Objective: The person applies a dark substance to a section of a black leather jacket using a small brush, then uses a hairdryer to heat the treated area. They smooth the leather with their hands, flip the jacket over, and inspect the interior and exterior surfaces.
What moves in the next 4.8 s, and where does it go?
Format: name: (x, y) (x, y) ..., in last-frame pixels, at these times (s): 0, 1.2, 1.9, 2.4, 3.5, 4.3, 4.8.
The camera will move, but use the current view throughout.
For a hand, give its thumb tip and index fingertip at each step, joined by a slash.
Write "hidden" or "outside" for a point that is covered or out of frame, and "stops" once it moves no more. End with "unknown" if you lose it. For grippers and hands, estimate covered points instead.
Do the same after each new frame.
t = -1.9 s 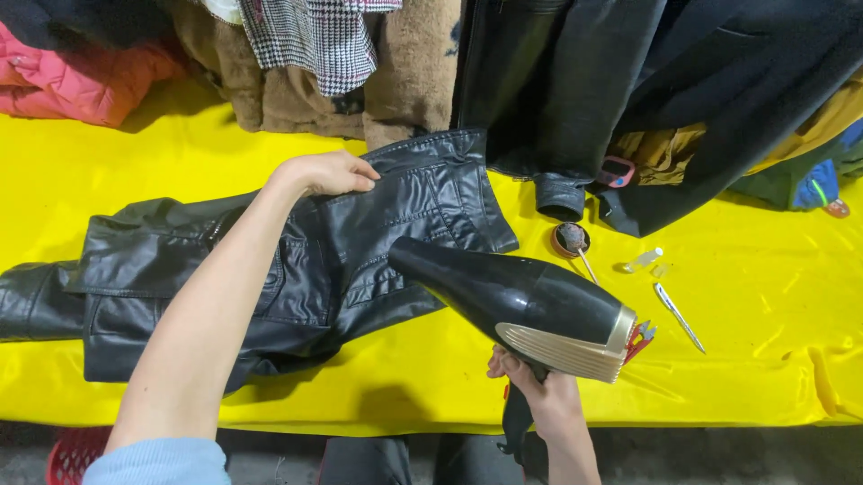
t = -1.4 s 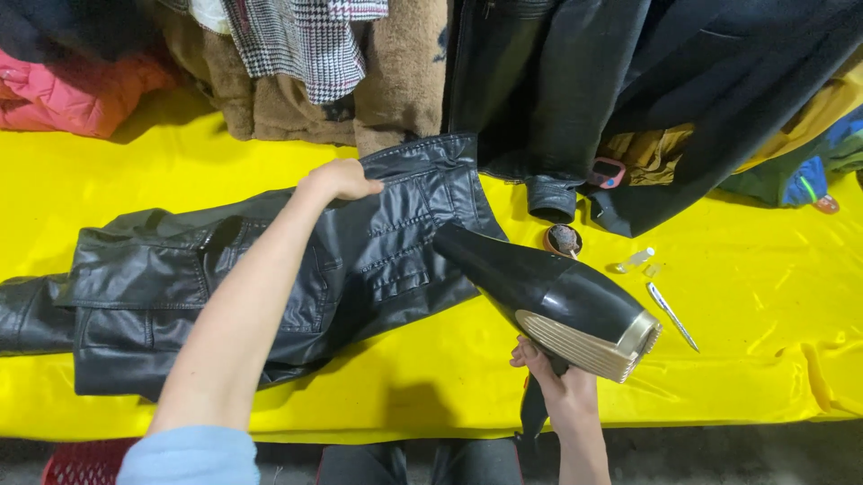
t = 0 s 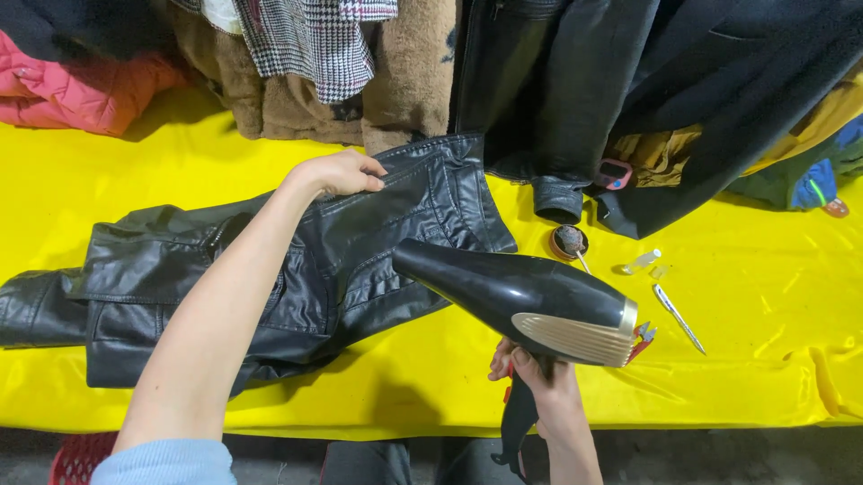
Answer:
black leather jacket: (307, 267) (305, 270) (306, 271) (308, 274) (280, 267) (283, 272) (288, 262)
black and gold hairdryer: (533, 304) (569, 290) (542, 293) (551, 291) (845, 278) (742, 279) (739, 280)
left hand: (379, 183)/(385, 176) (372, 185)/(379, 177) (370, 188)/(378, 180) (371, 204)/(377, 196) (370, 227)/(367, 218) stops
right hand: (510, 349)/(504, 334) (539, 334)/(543, 310) (513, 338)/(539, 308) (509, 335)/(534, 313) (809, 302)/(848, 309) (732, 308)/(757, 312) (723, 310)/(754, 307)

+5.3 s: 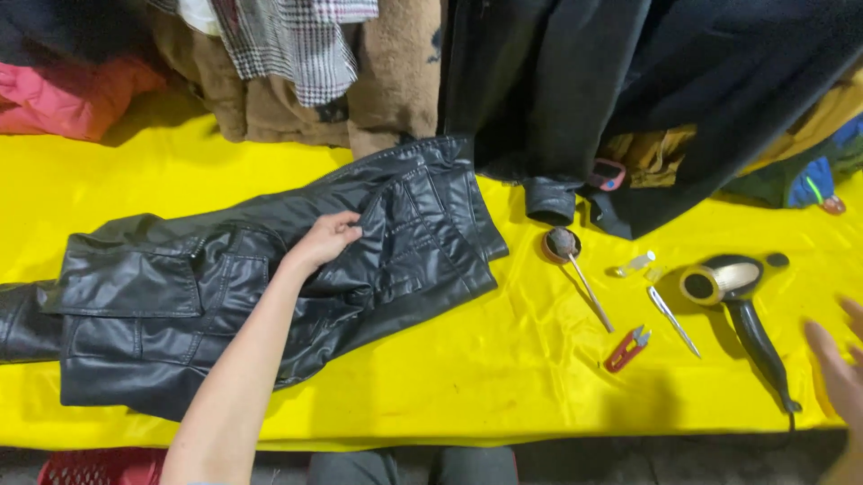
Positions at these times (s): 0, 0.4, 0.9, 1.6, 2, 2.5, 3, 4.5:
black leather jacket: (267, 279) (281, 294) stops
left hand: (361, 230)/(363, 220) (368, 223)/(397, 212) (396, 266)/(386, 233) (381, 269)/(368, 239) (384, 271)/(369, 243) (335, 271)/(340, 231) (369, 263)/(363, 242) (373, 265)/(370, 245)

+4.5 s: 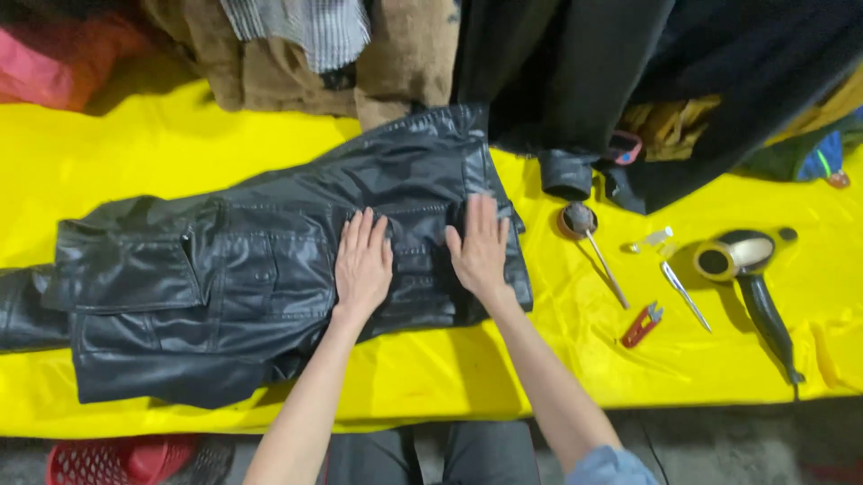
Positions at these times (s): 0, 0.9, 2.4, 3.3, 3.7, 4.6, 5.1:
left hand: (388, 235)/(383, 214) (377, 242)/(383, 217) (383, 236)/(380, 218) (429, 243)/(423, 211) (410, 233)/(411, 198) (415, 235)/(401, 206) (408, 228)/(410, 200)
right hand: (439, 229)/(459, 194) (453, 222)/(475, 189) (411, 252)/(430, 218) (429, 241)/(446, 207) (425, 230)/(439, 202) (420, 236)/(438, 204) (429, 231)/(436, 211)

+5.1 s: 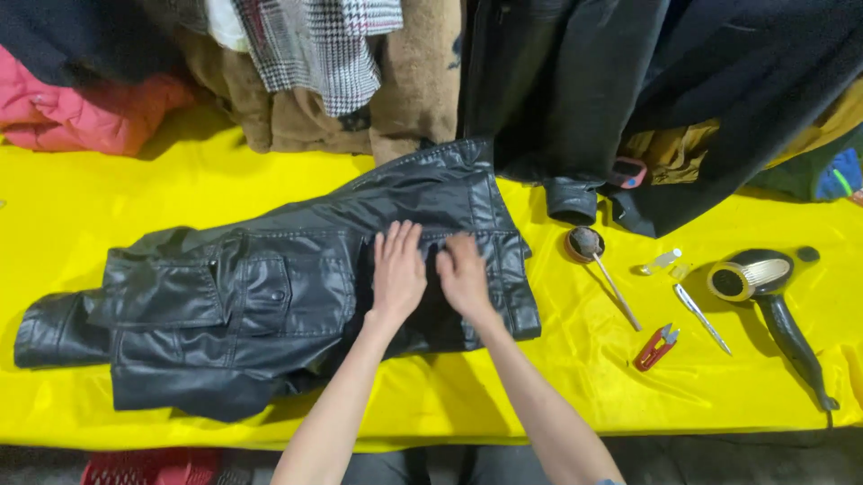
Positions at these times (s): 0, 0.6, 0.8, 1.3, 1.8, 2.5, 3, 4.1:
left hand: (417, 253)/(418, 226) (430, 262)/(421, 235) (410, 252)/(407, 223) (401, 258)/(400, 236) (395, 259)/(396, 234) (394, 259)/(397, 240) (390, 261)/(394, 243) (427, 243)/(422, 218)
right hand: (437, 255)/(444, 236) (442, 259)/(462, 230) (418, 269)/(431, 232) (412, 276)/(425, 240) (421, 265)/(433, 231) (432, 265)/(447, 232) stops

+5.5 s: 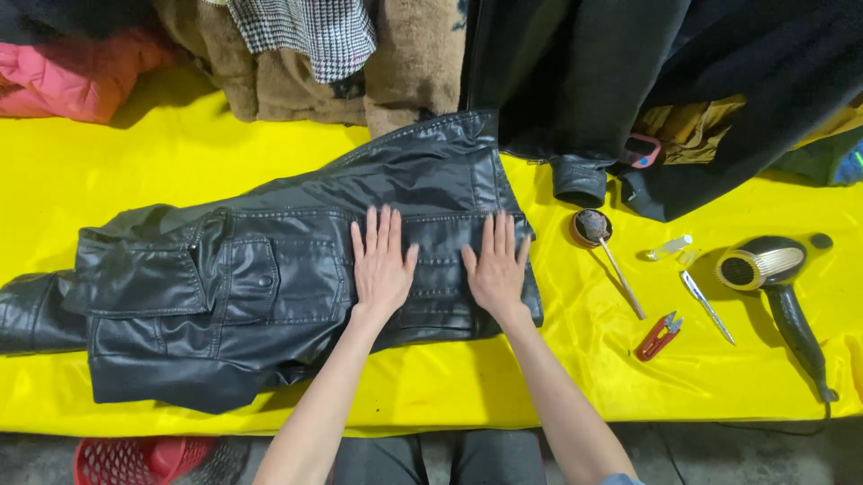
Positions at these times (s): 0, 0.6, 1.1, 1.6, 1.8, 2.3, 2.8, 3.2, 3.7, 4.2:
left hand: (414, 243)/(398, 212) (421, 243)/(415, 212) (450, 249)/(433, 215) (458, 263)/(441, 227) (451, 266)/(443, 232) (440, 257)/(423, 225) (421, 259)/(398, 231) (366, 252)/(361, 224) (374, 252)/(371, 224) (381, 251)/(378, 228)
right hand: (460, 244)/(483, 213) (426, 250)/(438, 214) (444, 248)/(457, 211) (464, 253)/(485, 219) (466, 248)/(486, 215) (462, 251)/(486, 219) (449, 254)/(473, 221) (386, 266)/(396, 225) (431, 252)/(451, 216) (464, 250)/(489, 220)

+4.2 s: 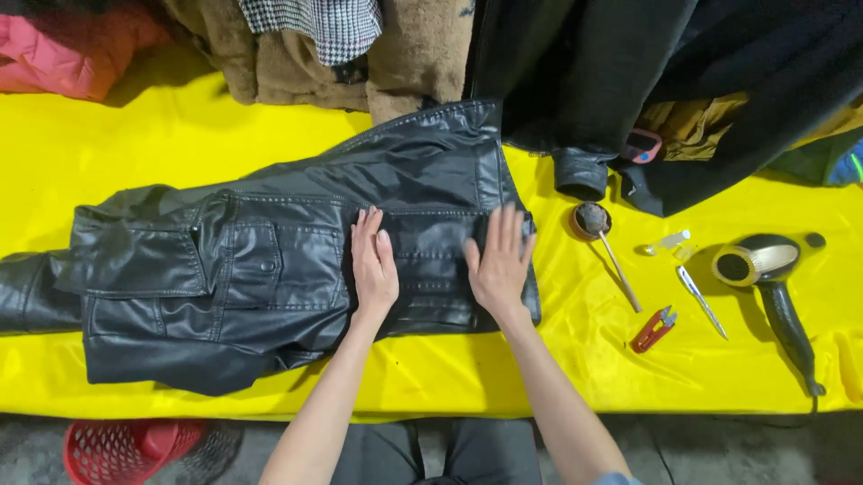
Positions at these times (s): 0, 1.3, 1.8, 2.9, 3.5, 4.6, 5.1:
black leather jacket: (297, 253) (304, 256) (295, 257) (290, 236) (287, 241) (261, 125) (268, 111)
left hand: (384, 233)/(381, 209) (300, 217)/(291, 197) (258, 207)/(260, 191) (401, 205)/(388, 178) (377, 184)/(366, 153) unknown
right hand: (466, 235)/(492, 205) (490, 242)/(512, 210) (513, 234)/(525, 211) (408, 206)/(428, 173) (425, 206)/(436, 178) (568, 8)/(571, 2) outside

